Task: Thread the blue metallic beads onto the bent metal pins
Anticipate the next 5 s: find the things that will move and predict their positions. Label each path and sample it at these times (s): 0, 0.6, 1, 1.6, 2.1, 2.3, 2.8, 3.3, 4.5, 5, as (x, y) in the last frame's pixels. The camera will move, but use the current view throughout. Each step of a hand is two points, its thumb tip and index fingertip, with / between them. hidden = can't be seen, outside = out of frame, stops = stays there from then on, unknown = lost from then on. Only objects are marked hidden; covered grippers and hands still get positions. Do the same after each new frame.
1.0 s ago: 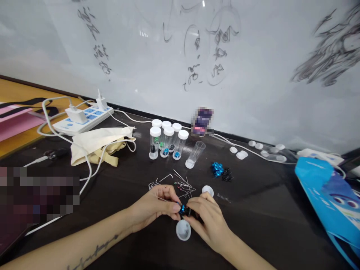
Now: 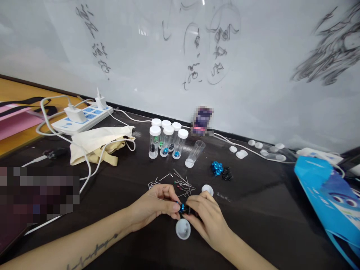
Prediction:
right hand: (188, 214)/(185, 210) (185, 220)/(187, 215) (185, 220)/(186, 213) (190, 212)/(186, 212) (189, 213)/(185, 211) (188, 224)/(188, 206) (187, 220)/(187, 215) (189, 215)/(186, 212) stops

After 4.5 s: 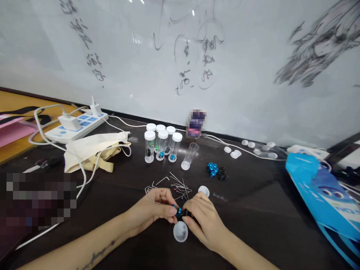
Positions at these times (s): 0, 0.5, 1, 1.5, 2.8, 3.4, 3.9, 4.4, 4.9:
right hand: (185, 217)/(184, 217) (185, 218)/(182, 217) (184, 217)/(183, 215) (184, 222)/(184, 217) (185, 219)/(184, 221) (183, 224)/(182, 218) (182, 219)/(182, 213) stops

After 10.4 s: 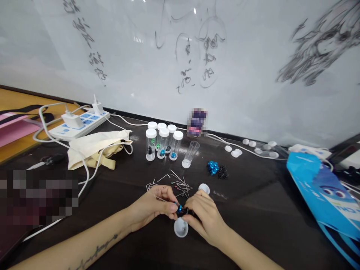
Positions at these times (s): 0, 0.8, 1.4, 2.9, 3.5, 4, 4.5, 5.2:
right hand: (183, 217)/(185, 213) (183, 218)/(184, 213) (186, 210)/(184, 210) (183, 213)/(184, 213) (183, 215)/(185, 215) (185, 215)/(183, 211) stops

